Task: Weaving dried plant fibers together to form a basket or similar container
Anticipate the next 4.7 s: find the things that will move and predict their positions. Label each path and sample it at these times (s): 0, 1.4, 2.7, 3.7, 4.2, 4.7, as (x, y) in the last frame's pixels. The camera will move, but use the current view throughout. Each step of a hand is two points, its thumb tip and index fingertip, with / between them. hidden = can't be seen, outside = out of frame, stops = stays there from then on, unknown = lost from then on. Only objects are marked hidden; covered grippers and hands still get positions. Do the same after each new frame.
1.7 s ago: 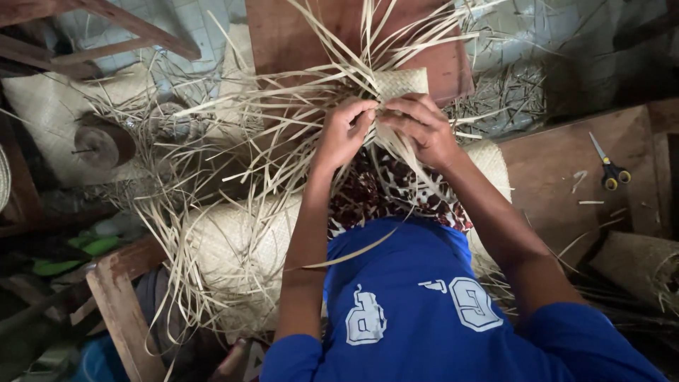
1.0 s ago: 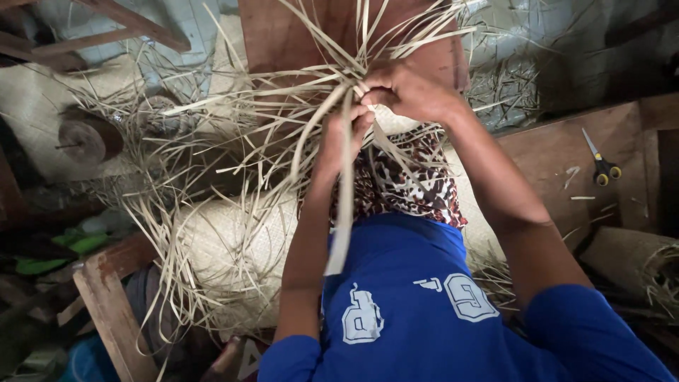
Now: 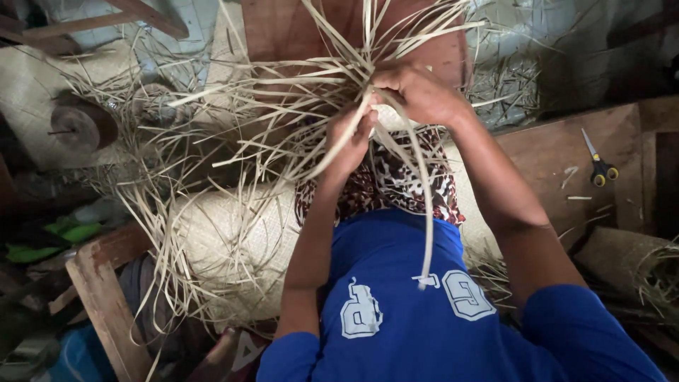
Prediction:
left hand: (375, 116)/(378, 103) (382, 118)/(387, 116) (392, 130)/(387, 111) (377, 119)/(377, 130) (379, 120)/(386, 119) (382, 122)/(384, 129)

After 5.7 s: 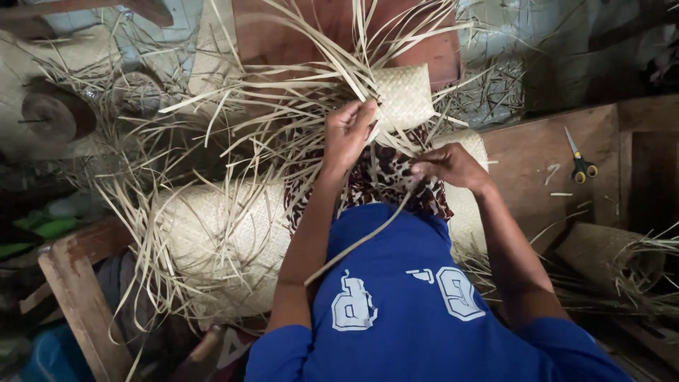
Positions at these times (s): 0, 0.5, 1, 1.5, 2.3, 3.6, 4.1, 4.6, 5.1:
left hand: (370, 108)/(375, 110) (377, 110)/(383, 113) (378, 125)/(376, 122) (383, 119)/(376, 112) (378, 121)/(377, 111) (383, 122)/(388, 116) (383, 122)/(388, 114) (384, 123)/(389, 120) (345, 148)/(340, 102)
right hand: (410, 175)/(412, 168) (387, 106)/(384, 102) (381, 112)/(377, 101) (383, 109)/(373, 97) (375, 132)/(367, 124) (403, 119)/(394, 106) (391, 104)/(384, 102) (387, 108)/(377, 98) (376, 106)/(390, 103)

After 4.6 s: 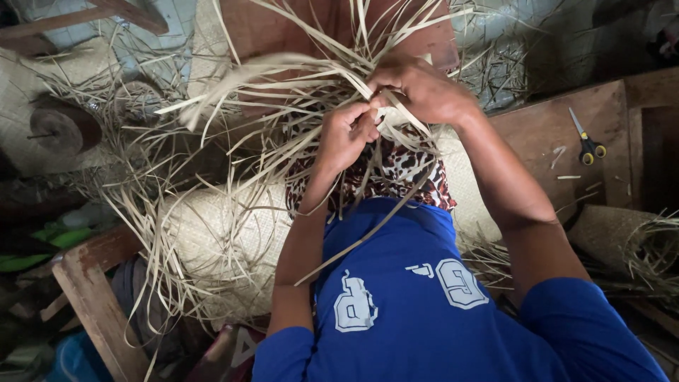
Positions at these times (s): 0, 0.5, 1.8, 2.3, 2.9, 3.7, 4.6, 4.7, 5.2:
left hand: (376, 116)/(381, 112) (336, 144)/(328, 97) (369, 116)/(370, 113) (368, 122)/(369, 113) (367, 115)/(370, 112) (377, 119)/(379, 106) (371, 97)/(373, 102) (377, 109)/(376, 117) (382, 116)/(380, 121)
right hand: (377, 100)/(367, 90) (366, 98)/(380, 95) (377, 93)/(367, 96) (370, 111)/(358, 102) (380, 126)/(374, 124) (373, 95)/(362, 97) (387, 127)/(387, 120) (389, 133)/(389, 128) (385, 125)/(380, 118)

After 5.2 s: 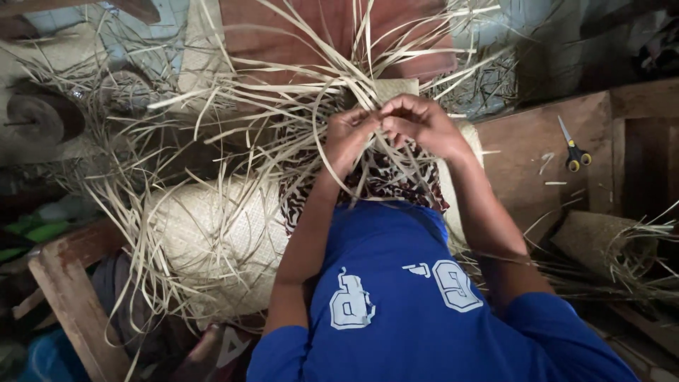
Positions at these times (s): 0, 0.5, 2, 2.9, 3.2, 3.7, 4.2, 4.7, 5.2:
small partly woven straw basket with long loose strands: (390, 104) (387, 108) (387, 114) (388, 114) (392, 115) (389, 113) (388, 118) (383, 121) (392, 121)
left hand: (383, 114)/(380, 120) (381, 116)/(373, 111) (362, 121)/(363, 119) (369, 121)/(376, 113) (370, 122)/(370, 131) (365, 126)/(364, 120) (281, 177)/(286, 173) (335, 184)/(334, 167) (371, 123)/(371, 119)
right hand: (386, 124)/(380, 116) (384, 110)/(377, 102) (387, 111)/(384, 105) (375, 103)/(369, 111) (365, 91)/(367, 81) (358, 109)/(362, 109) (365, 106)/(365, 105) (355, 109)/(353, 103) (370, 110)/(371, 112)

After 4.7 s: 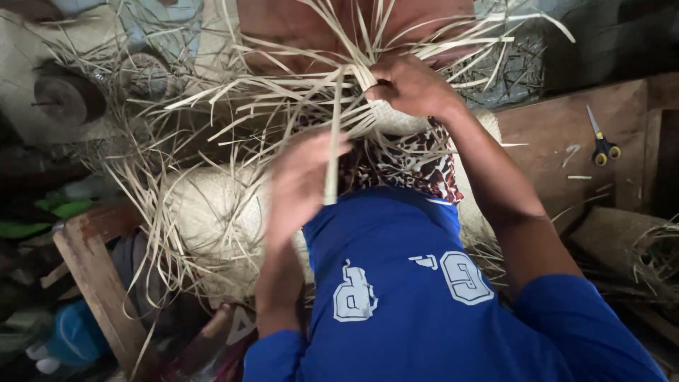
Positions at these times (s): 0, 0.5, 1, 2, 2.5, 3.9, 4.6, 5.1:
small partly woven straw basket with long loose strands: (395, 107) (404, 107) (403, 108) (401, 107) (401, 107) (408, 102) stops
left hand: (342, 169)/(340, 151) (382, 108)/(383, 105) (383, 111)/(385, 109) (372, 111)/(377, 108) (378, 113)/(377, 121) (386, 109)/(385, 116) (384, 111)/(383, 110) (373, 106)/(377, 117)
right hand: (366, 94)/(364, 87) (382, 95)/(383, 97) (378, 89)/(387, 87) (377, 96)/(378, 94) (375, 94)/(380, 97) (401, 125)/(395, 123) stops

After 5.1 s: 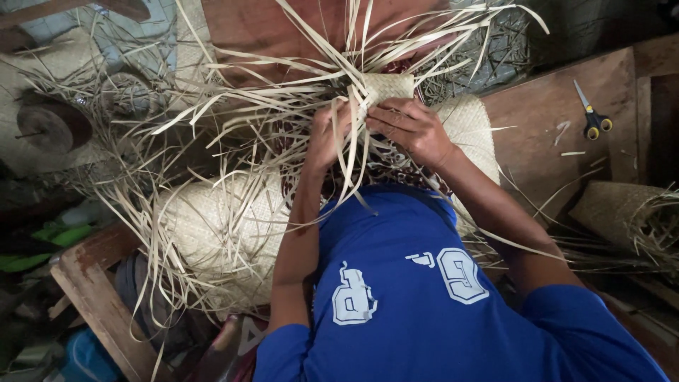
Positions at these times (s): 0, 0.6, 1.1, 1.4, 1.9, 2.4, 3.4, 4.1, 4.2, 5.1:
left hand: (350, 108)/(355, 119) (360, 104)/(359, 110) (361, 109)/(366, 119) (359, 115)/(364, 122) (365, 115)/(366, 108) (366, 110)/(370, 111) (366, 109)/(364, 107) (361, 97)/(358, 104) (363, 102)/(361, 104) (365, 111)/(359, 115)
right hand: (377, 127)/(369, 123) (377, 126)/(372, 122) (361, 102)/(364, 99) (349, 82)/(347, 80) (355, 79)/(351, 81) (350, 78)/(346, 82) (363, 89)/(360, 88) (409, 157)/(391, 173) (403, 145)/(379, 149) (381, 86)/(349, 102)

